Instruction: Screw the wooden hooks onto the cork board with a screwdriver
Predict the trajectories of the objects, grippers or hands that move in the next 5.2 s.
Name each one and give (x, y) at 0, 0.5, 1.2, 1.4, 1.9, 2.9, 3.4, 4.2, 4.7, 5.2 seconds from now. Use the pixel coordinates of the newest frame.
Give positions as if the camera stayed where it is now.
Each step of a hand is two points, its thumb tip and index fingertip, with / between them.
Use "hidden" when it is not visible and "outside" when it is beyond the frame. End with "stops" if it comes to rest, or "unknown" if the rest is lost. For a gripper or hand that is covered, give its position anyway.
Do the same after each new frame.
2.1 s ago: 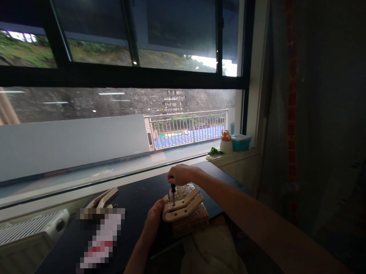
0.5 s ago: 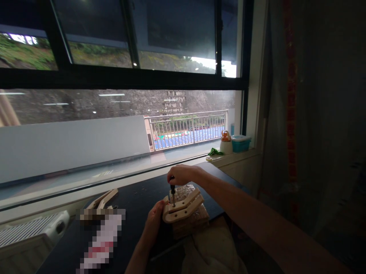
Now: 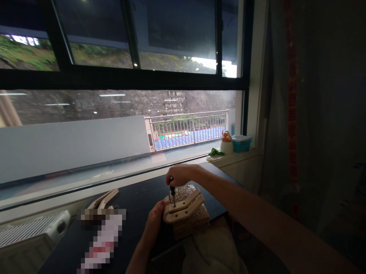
left hand: (165, 201)/(171, 202) (165, 200)/(172, 201) (165, 201)/(171, 201) (165, 200)/(171, 201) (163, 198)/(168, 199) (174, 180)/(173, 177) (175, 179)/(174, 175) (174, 179)/(171, 176) (175, 177)/(176, 173) (181, 182)/(179, 175)
right hand: (173, 185)/(168, 186) (171, 183)/(170, 184) (172, 182)/(171, 183) (171, 181)/(171, 182) (170, 182)/(172, 184) (201, 190)/(197, 195) (198, 189)/(193, 185) (198, 190)/(191, 192) stops

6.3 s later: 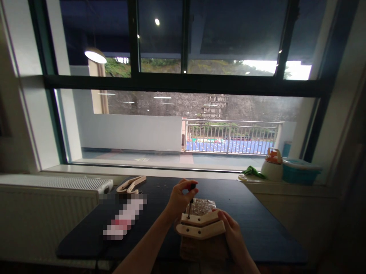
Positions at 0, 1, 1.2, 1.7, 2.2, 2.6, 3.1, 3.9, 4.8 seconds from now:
left hand: (198, 189)/(199, 184) (195, 190)/(197, 180) (196, 189)/(197, 179) (194, 190)/(191, 184) (194, 189)/(193, 184) (196, 190)/(192, 185) (196, 189)/(194, 184) stops

